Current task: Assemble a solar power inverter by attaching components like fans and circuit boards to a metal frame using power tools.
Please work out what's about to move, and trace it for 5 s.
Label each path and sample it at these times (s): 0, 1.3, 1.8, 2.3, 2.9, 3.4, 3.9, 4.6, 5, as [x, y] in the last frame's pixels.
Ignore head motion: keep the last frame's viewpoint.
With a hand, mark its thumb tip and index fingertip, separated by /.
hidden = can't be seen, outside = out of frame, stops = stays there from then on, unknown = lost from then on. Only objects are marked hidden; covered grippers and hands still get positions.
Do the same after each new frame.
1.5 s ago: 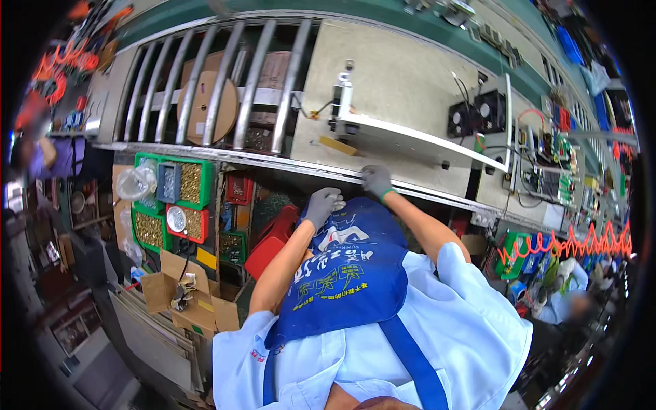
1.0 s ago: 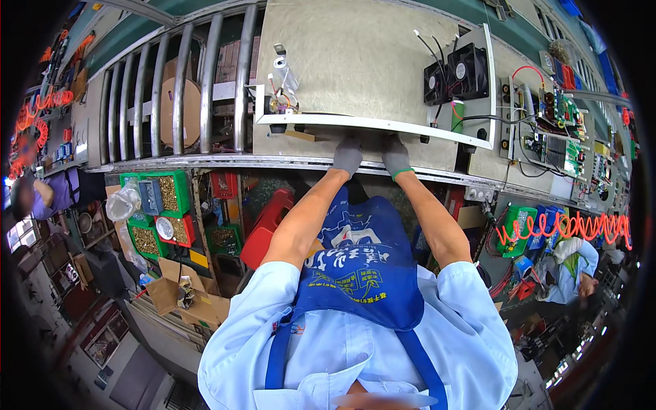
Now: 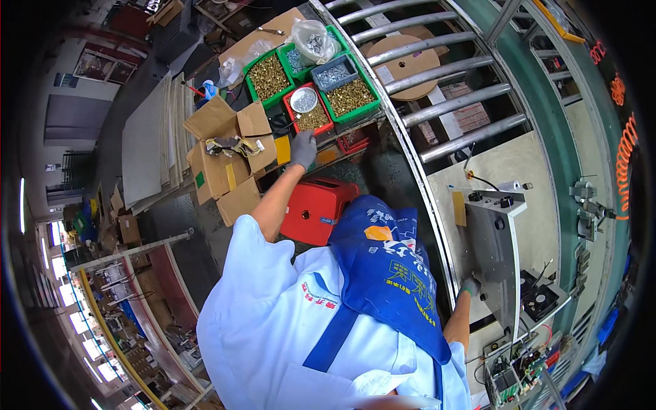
silver pneumatic screwdriver: hidden hidden hidden hidden hidden [417, 317] [422, 318] [427, 327] [428, 317]
left hand: [314, 139]/[314, 132] [317, 118]/[318, 115] [447, 259]/[448, 257] [459, 274]/[459, 272] [457, 263]/[454, 261] [448, 281]/[443, 283] [453, 296]/[447, 299] [459, 302]/[454, 307] [456, 289]/[454, 294]
right hand: [468, 273]/[471, 280] [427, 273]/[427, 274] [432, 292]/[431, 292] [445, 350]/[446, 353] [431, 343]/[428, 345] [403, 325]/[404, 326] [408, 321]/[408, 320] [414, 334]/[412, 328] [415, 323]/[416, 320]

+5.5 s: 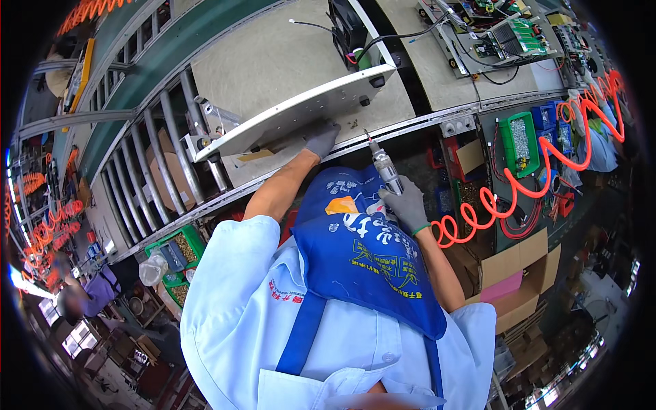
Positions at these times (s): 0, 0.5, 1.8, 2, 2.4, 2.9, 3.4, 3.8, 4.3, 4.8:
silver pneumatic screwdriver: [386, 170] [370, 149] [378, 175] [378, 176] [381, 175] [375, 165] [374, 167] [373, 162] [367, 153] [384, 160]
yellow insulating strip: [255, 155] [255, 155] [319, 136] [320, 134] [316, 139] [315, 134] [319, 140] [319, 135] [314, 122] hidden
left hand: [333, 132]/[335, 127] [332, 140]/[332, 137] [304, 132]/[304, 129] [306, 128]/[305, 125] [315, 131]/[311, 125] [301, 133]/[299, 126] [285, 140]/[286, 136] [285, 133]/[287, 131] [289, 116]/[291, 117] [311, 74]/[317, 73]
right hand: [384, 193]/[393, 184] [365, 170]/[376, 163] [367, 182]/[377, 176] [368, 183]/[377, 176] [369, 184]/[378, 176] [365, 174]/[373, 171] [365, 176]/[374, 169] [366, 175]/[377, 167] [364, 174]/[376, 167] [377, 187]/[392, 170]

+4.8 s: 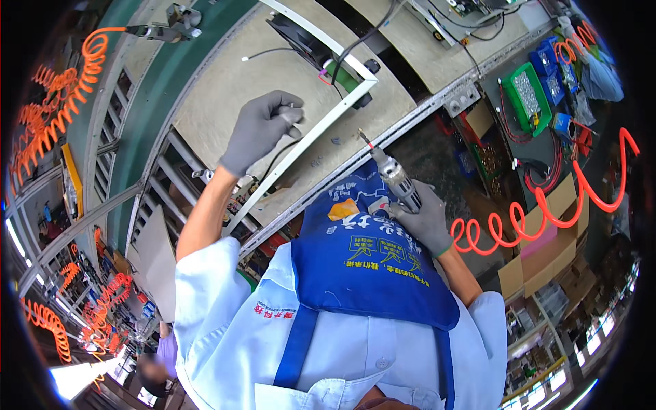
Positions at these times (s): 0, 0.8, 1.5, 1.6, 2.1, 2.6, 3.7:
silver pneumatic screwdriver: [396, 178] [395, 190] [399, 194] [399, 194] [393, 199] [386, 182] [375, 156]
left hand: [293, 119]/[298, 113] [338, 147]/[355, 147] [338, 146]/[357, 147] [338, 147]/[355, 147] [341, 162]/[345, 161] [343, 142]/[347, 146] [339, 146]/[346, 145]
right hand: [396, 208]/[406, 186] [398, 218]/[407, 192] [400, 222]/[406, 197] [400, 223]/[406, 197] [399, 224]/[404, 201] [391, 209]/[398, 192] [378, 177]/[385, 165]

